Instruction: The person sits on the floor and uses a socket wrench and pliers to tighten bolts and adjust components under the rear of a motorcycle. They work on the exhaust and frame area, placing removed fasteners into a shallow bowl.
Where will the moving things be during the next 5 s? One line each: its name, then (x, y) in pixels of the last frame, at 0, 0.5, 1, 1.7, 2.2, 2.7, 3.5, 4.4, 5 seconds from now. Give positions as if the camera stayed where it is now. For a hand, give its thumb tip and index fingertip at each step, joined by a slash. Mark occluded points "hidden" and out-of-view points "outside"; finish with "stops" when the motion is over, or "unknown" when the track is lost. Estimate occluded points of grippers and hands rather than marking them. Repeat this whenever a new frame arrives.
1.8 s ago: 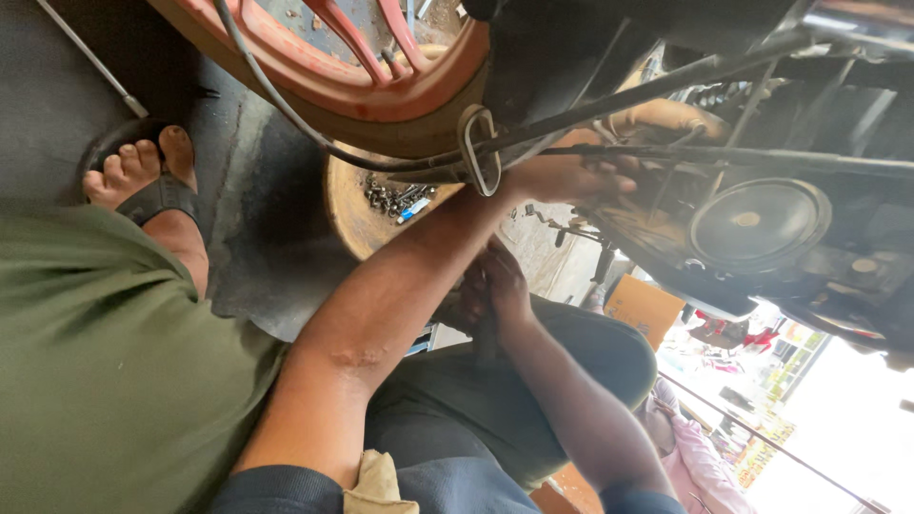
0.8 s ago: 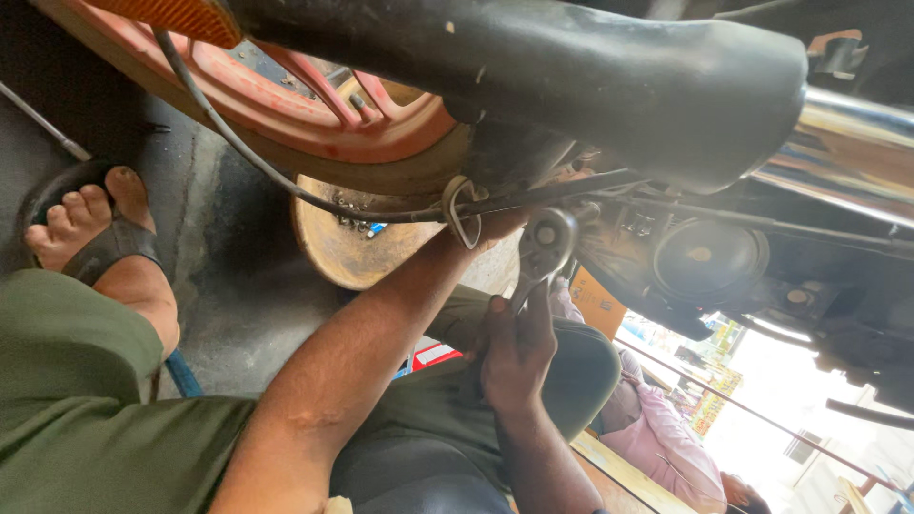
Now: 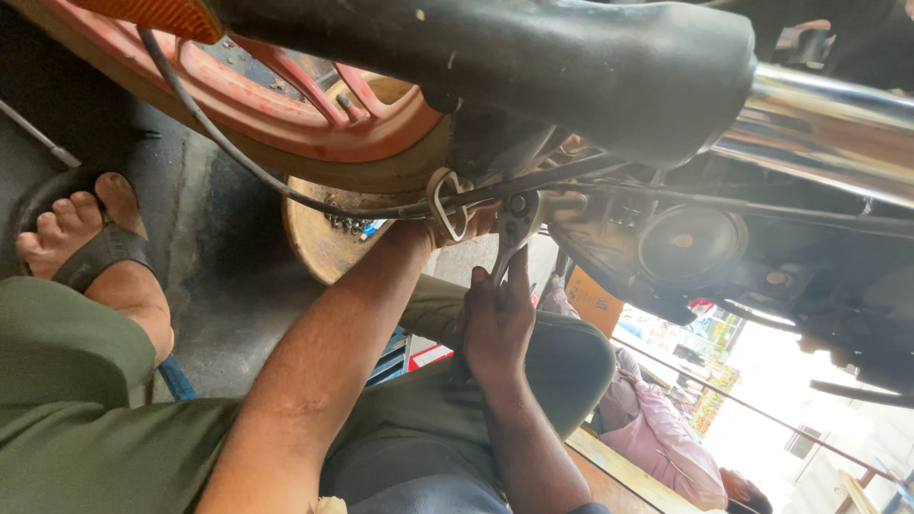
ratchet wrench with black handle: (496, 281) (504, 289) (474, 261) (570, 292) (574, 295) (570, 293) (472, 271) (458, 245) (527, 284)
left hand: (516, 167)/(554, 144) (495, 130)/(528, 132) (518, 149)/(537, 119) (516, 137)/(537, 127) (526, 157)/(539, 123) (538, 163)/(558, 133) (544, 159)/(556, 135) (546, 165)/(580, 134) (541, 157)/(552, 127)
right hand: (480, 277)/(520, 230) (504, 271)/(504, 237) (464, 268)/(454, 260) (540, 287)/(514, 294) (600, 325)/(575, 343) (522, 307)/(496, 335) (448, 306)/(462, 285) (437, 280)/(438, 265) (477, 304)/(473, 302)

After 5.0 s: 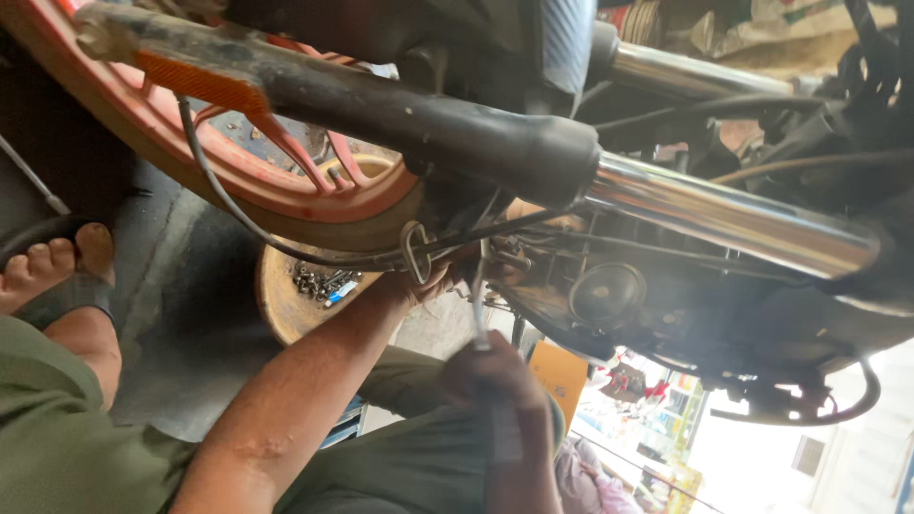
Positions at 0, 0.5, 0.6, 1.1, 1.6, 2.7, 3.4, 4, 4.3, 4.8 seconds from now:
ratchet wrench with black handle: (483, 343) (511, 337) (496, 341) (462, 337) (429, 317) (428, 315) (441, 300) (426, 290) (421, 268) (433, 278)
left hand: (492, 227)/(502, 206) (445, 191)/(481, 197) (450, 191)/(487, 192) (482, 206)/(499, 202) (477, 206)/(509, 203) (478, 217)/(507, 217) (487, 207)/(509, 215) (479, 189)/(512, 211) (473, 196)/(503, 208) (472, 210)/(495, 209)
right hand: (436, 361)/(432, 361) (535, 359)/(508, 385) (510, 344)/(466, 324) (459, 374)/(431, 356) (435, 350)/(424, 329) (412, 330)/(409, 347) (433, 311)/(408, 323) (426, 292)/(405, 307) (411, 271)/(399, 271) (483, 269)/(457, 218)

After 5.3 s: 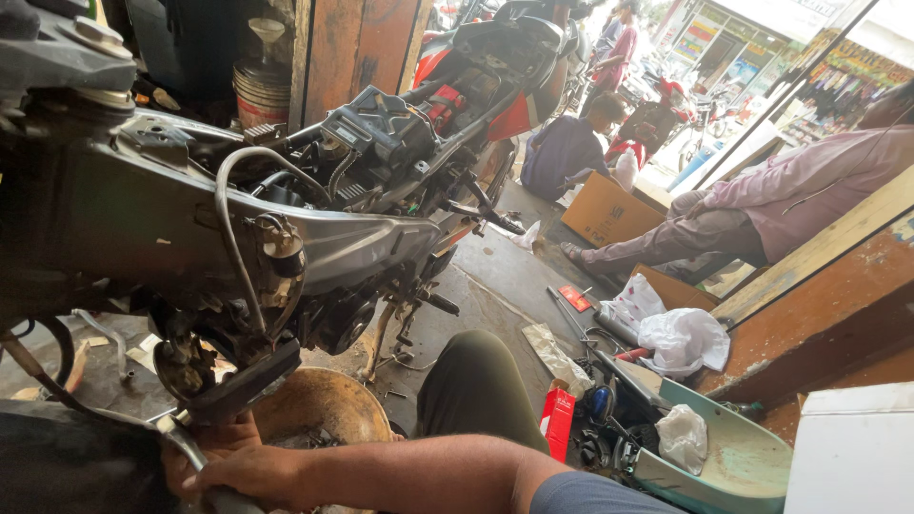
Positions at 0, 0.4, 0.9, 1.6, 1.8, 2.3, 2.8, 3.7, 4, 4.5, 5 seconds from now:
ratchet wrench with black handle: (204, 471) (211, 456) (201, 449) (230, 479) (228, 482) (225, 481) (225, 482) (219, 484) (240, 483) (245, 474) (239, 487)
left hand: (171, 412)/(184, 382) (184, 423)/(164, 409) (155, 425)/(191, 392) (157, 420)/(188, 386) (149, 424)/(174, 390) (151, 422)/(181, 396) (157, 423)/(183, 407) (157, 421)/(181, 393) (166, 430)/(187, 398) (170, 433)/(184, 401) (160, 434)/(182, 403)
right hand: (179, 483)/(174, 479) (208, 459)/(216, 487) (197, 457)/(211, 487) (220, 502)/outside (227, 507)/outside (225, 496)/outside (229, 500)/outside (225, 501)/outside (252, 491)/(255, 509) outside (243, 507)/outside

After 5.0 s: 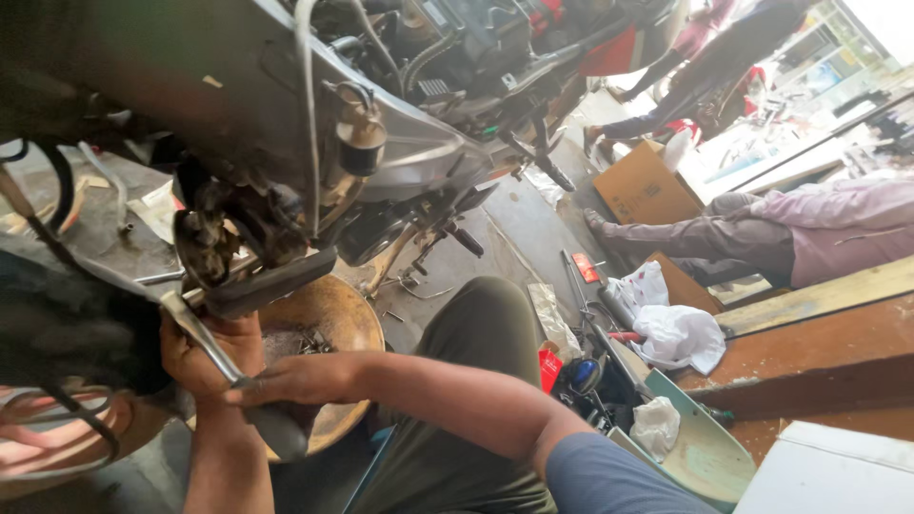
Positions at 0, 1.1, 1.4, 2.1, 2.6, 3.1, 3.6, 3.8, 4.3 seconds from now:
ratchet wrench with black handle: (236, 377) (208, 397) (227, 402) (218, 405) (228, 394) (236, 391) (226, 390) (235, 390) (235, 393)
left hand: (161, 305)/(189, 279) (176, 313)/(197, 311) (187, 317)/(209, 333) (178, 307)/(180, 307) (186, 310)/(176, 299) (188, 311)/(180, 311) (190, 310)/(169, 297) stops
right hand: (239, 400)/(250, 414) (192, 284)/(176, 274) (205, 288)/(193, 297) (179, 312)/(171, 303) (182, 314)/(178, 307) (182, 309)/(169, 299) (187, 308)/(178, 294) (180, 314)/(175, 303) (174, 311)/(175, 301)

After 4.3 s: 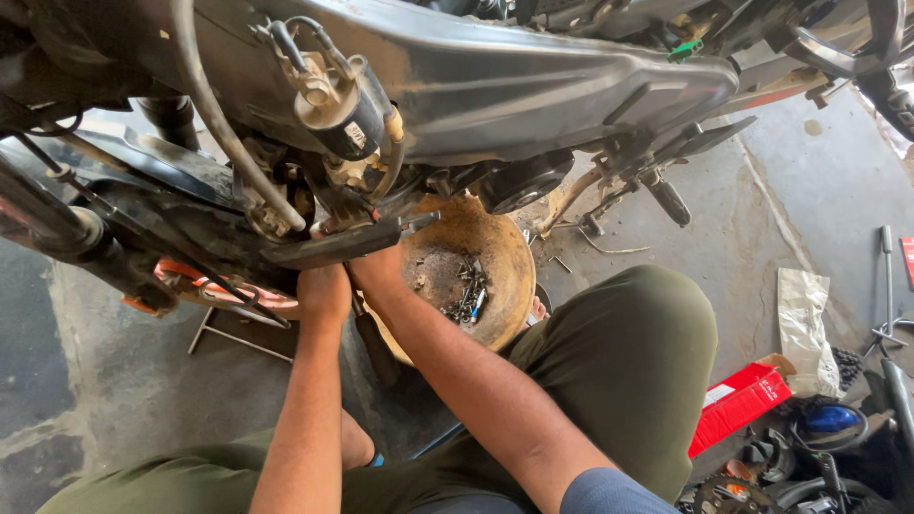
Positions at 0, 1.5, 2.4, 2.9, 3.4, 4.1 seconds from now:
ratchet wrench with black handle: (361, 313) (366, 312) (353, 332) (347, 342) (414, 289) (378, 299)
left hand: (331, 232)/(330, 220) (336, 235)/(343, 229) (353, 252)/(343, 254) (399, 312)/(402, 322) (423, 296)/(419, 300) (323, 201)/(324, 213)
right hand: (330, 230)/(334, 221) (344, 231)/(348, 219) (357, 234)/(358, 202) (363, 295)/(375, 286) (403, 285)/(404, 281) (393, 287)/(385, 276)

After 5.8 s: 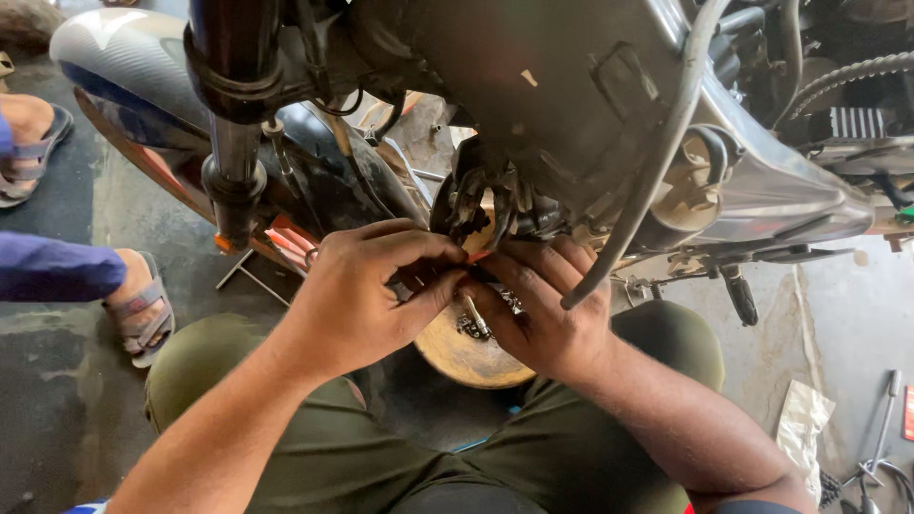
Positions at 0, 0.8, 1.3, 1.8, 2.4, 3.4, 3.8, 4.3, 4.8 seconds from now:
red and black wire lead with connectors: (473, 258) (466, 245) (457, 243) (467, 248) (464, 252) (447, 232) (454, 231) (450, 234) (468, 232)
left hand: (453, 283)/(454, 254) (447, 271)/(432, 254) (442, 265)/(427, 259) (454, 285)/(444, 266) (436, 292)/(450, 282) (446, 257)/(425, 259) (445, 243)/(434, 254) (440, 235)/(429, 251) (440, 241)/(435, 244)
right hand: (472, 284)/(487, 257) (488, 266)/(490, 228) (480, 276)/(495, 236) (485, 280)/(486, 260) (497, 245)/(479, 248) (530, 243)/(493, 234) (472, 253)/(488, 238) (459, 257)/(472, 237) (496, 255)/(521, 261)

